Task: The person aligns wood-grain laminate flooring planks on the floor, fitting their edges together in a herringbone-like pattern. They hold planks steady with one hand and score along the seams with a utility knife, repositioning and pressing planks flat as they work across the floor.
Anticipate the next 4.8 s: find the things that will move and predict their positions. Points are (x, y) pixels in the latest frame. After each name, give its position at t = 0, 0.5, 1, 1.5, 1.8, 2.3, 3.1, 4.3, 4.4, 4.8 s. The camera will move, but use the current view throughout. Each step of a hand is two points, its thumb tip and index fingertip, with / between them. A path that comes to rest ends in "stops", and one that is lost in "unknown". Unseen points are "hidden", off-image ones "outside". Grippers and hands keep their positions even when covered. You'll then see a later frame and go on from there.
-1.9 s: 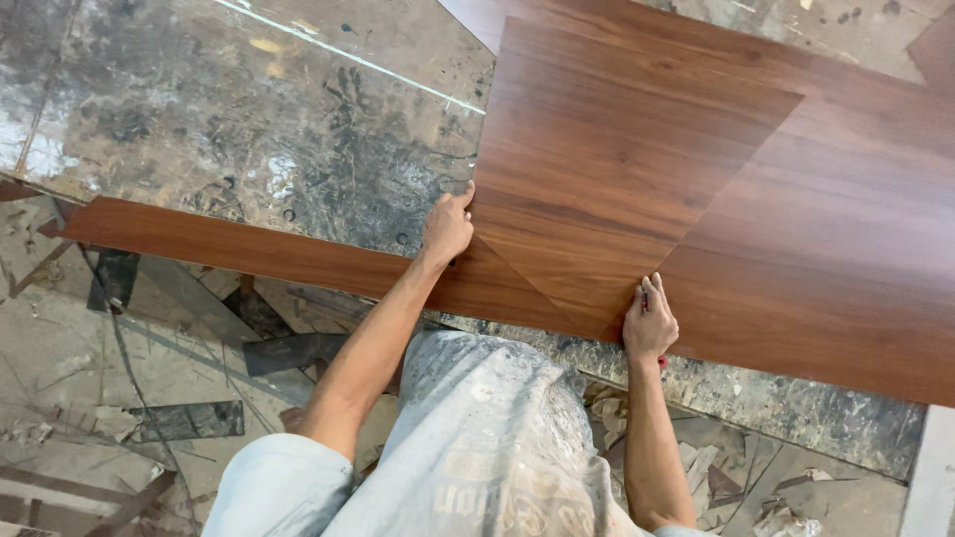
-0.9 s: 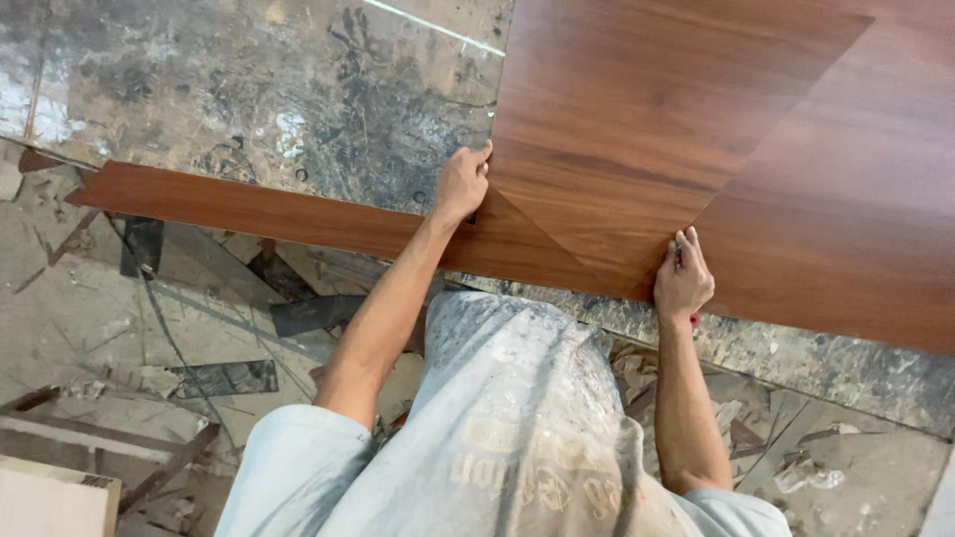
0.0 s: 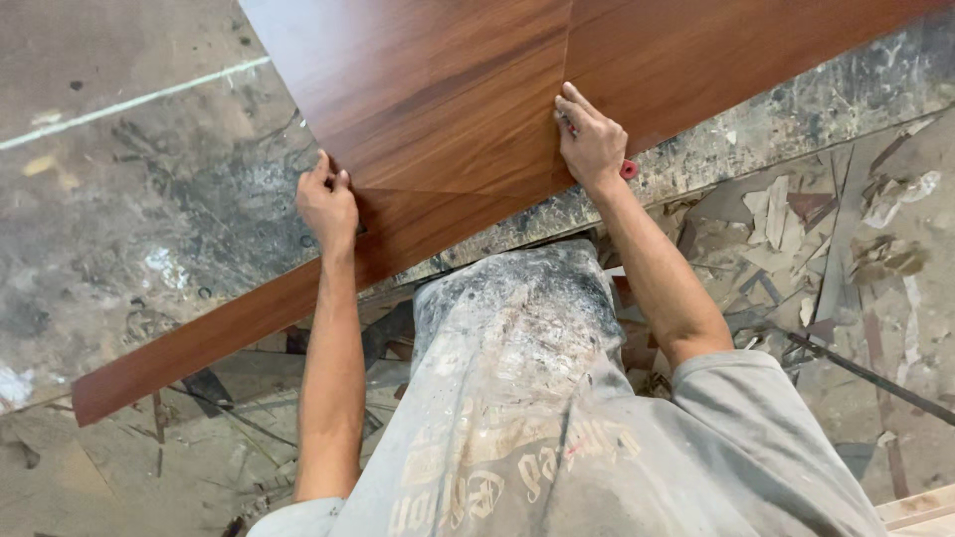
angular wood-grain laminate piece: (425, 63) (403, 23) (411, 53) stops
red and white utility knife: (592, 145) (572, 155) (572, 175) (551, 233) outside outside (579, 80) outside outside (563, 109)
left hand: (344, 168)/(326, 146) (338, 147)/(314, 134) outside outside outside outside outside outside outside outside
right hand: (558, 111)/(557, 96) (541, 128)/(540, 113) (536, 149)/(536, 135) (540, 226)/(529, 225) outside outside (575, 70)/(587, 95) unknown

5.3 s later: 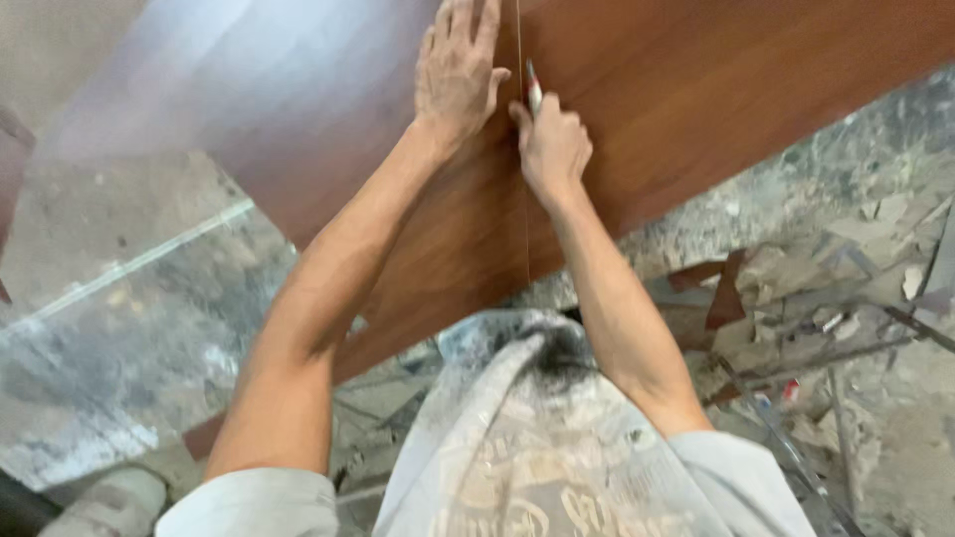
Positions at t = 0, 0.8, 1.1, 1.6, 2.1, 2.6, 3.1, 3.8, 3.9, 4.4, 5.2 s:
red and white utility knife: (536, 100) (544, 89) (553, 186) (564, 313) (549, 99) (562, 319) (547, 47) (559, 320) (554, 303) (605, 182) (627, 174)
left hand: (505, 72)/outside (502, 226)/(511, 119) (504, 230)/(518, 134) (507, 231)/(516, 123) (503, 232)/(520, 124) (502, 229)/(521, 126) (500, 234)/(516, 126) (500, 233)/(520, 126) (503, 225)/(519, 106) (499, 191)/(513, 73) (495, 207)/(508, 93)
right hand: (514, 108)/(541, 114) (533, 90)/(550, 108) (543, 126)/(557, 135) (559, 309)/(573, 318) (543, 102)/(562, 118) (555, 325)/(574, 332) (539, 48)/(552, 72) (554, 329)/(569, 339) (549, 296)/(565, 300) (598, 178)/(602, 193) (617, 158)/(611, 176)

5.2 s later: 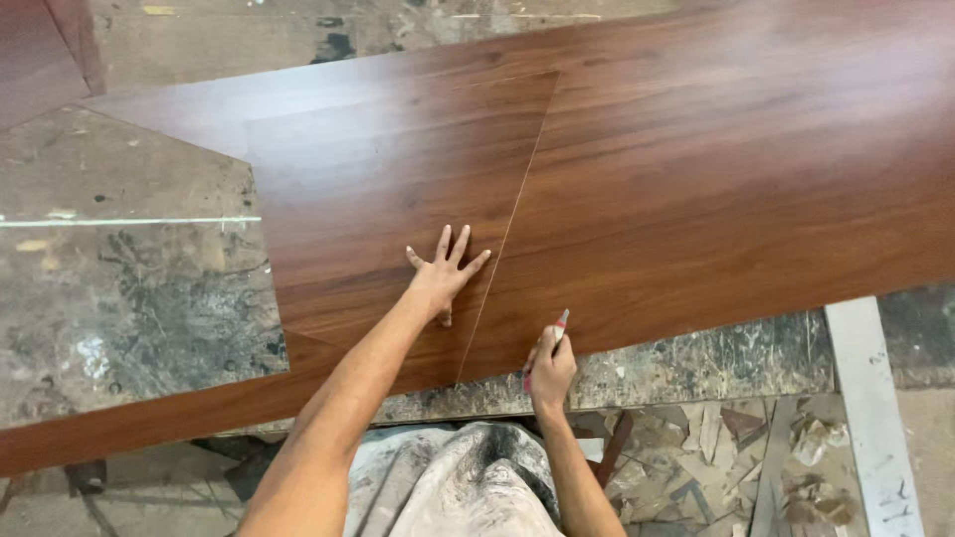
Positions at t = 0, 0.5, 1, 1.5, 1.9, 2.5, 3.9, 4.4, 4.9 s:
red and white utility knife: (552, 342) (564, 102) (579, 87) (594, 82) (590, 87) (511, 59) (598, 124) (601, 127) (604, 131)
left hand: (443, 329)/(487, 252) (433, 335)/(478, 260) (456, 320)/(494, 268) (476, 309)/(508, 270) (437, 190)/(384, 159) (379, 180)/(292, 153) unknown
right hand: (549, 327)/(540, 339) (535, 99)/(564, 110) (552, 91)/(576, 97) (564, 91)/(580, 98) (566, 95)/(587, 99) (491, 76)/(496, 71) (577, 128)/(583, 131) unknown

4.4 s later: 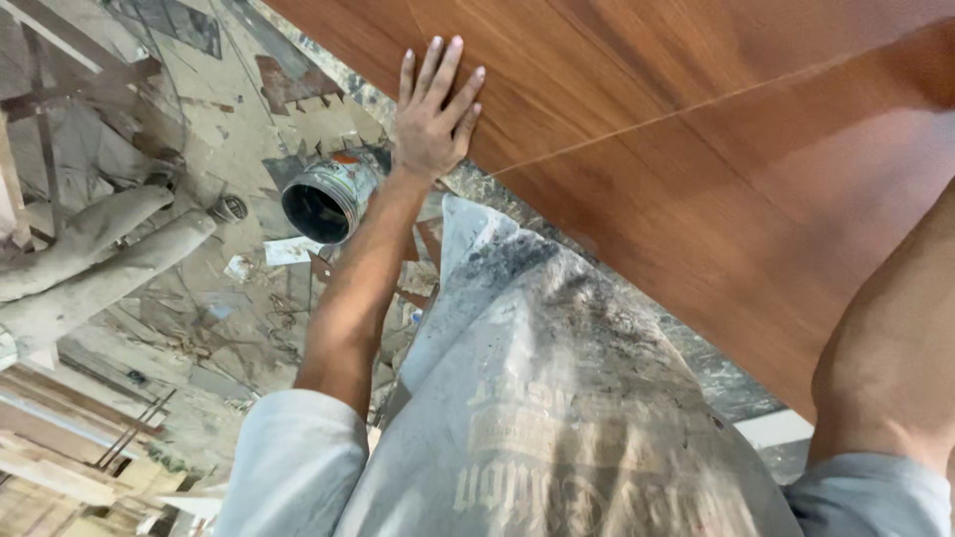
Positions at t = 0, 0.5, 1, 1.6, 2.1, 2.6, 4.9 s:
left hand: (476, 104)/(481, 71) (487, 100)/(483, 59) outside outside outside outside outside

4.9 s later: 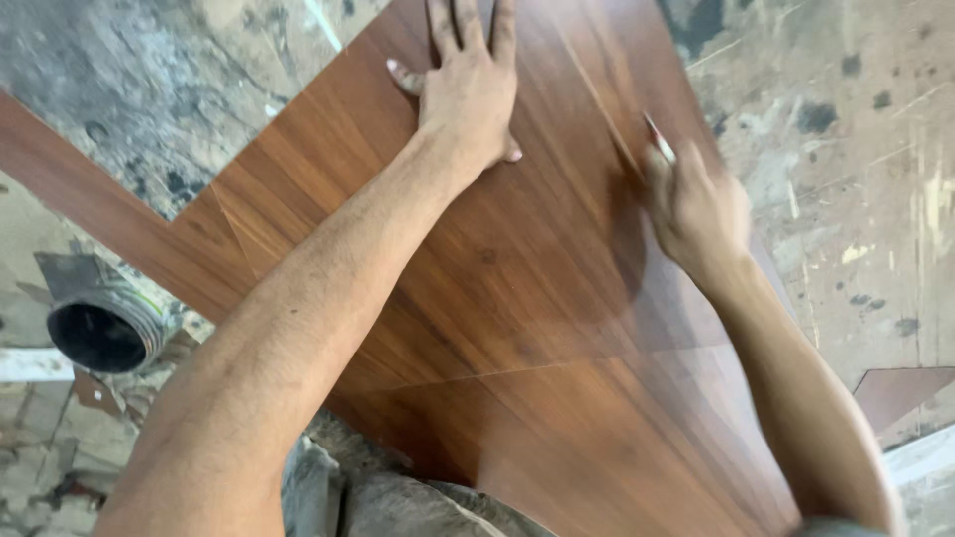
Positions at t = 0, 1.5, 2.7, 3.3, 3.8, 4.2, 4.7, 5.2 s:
red and white utility knife: (666, 152) (667, 221) (644, 193) (644, 203) (729, 351) (755, 299) (649, 209) (721, 351)
left hand: (515, 157)/outside (511, 164)/(495, 23) (546, 316)/(619, 233) (537, 308)/(624, 239) (551, 320)/(625, 229) (546, 310)/(635, 236) (529, 273)/(629, 246) (524, 301)/(621, 252)
right hand: (651, 158)/(669, 162) (659, 230)/(691, 236) (640, 198)/(662, 210) (642, 216)/(671, 236) (722, 354)/(745, 369) (745, 299)/(746, 317) (641, 216)/(668, 225) (706, 348)/(735, 369)

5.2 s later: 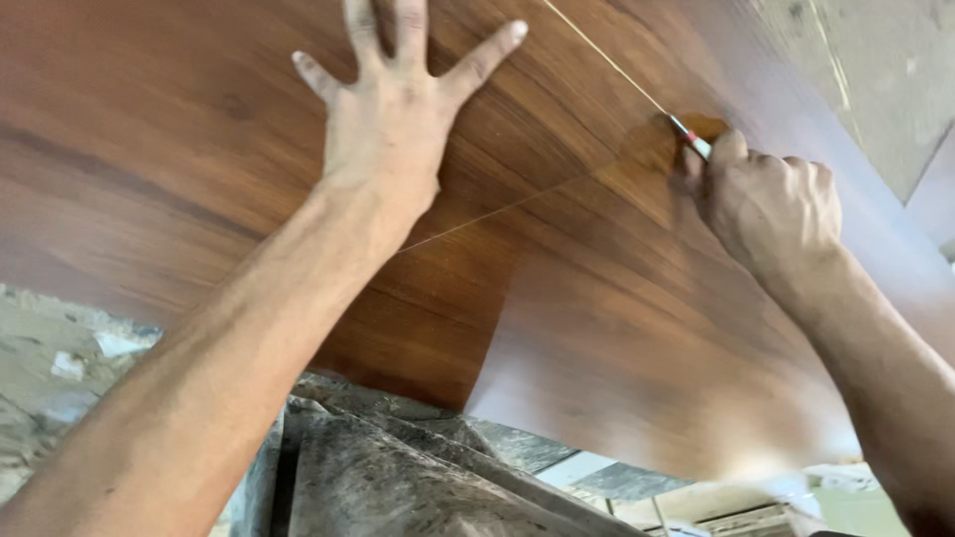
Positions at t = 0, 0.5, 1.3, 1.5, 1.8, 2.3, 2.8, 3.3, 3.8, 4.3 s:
red and white utility knife: (703, 148) (697, 114) (597, 40) (601, 29) (602, 31) (714, 159) (683, 66) (610, 40) (699, 144) (672, 172)
left hand: (397, 156)/(502, 34) (420, 173)/(493, 20) (431, 129)/(572, 128) (427, 121)/(575, 127) (428, 121)/(579, 129) (420, 123)/(573, 128) (421, 127)/(571, 129) (427, 135)/(579, 135) (434, 111)/(569, 130) (433, 128)/(568, 134)
right hand: (678, 149)/(729, 168) (669, 123)/(712, 136) (590, 47)/(639, 62) (589, 36)/(634, 54) (587, 40)/(642, 59) (693, 161)/(745, 178) (666, 75)/(701, 99) (594, 49)/(650, 62) (692, 154)/(740, 169) (680, 159)/(642, 181)

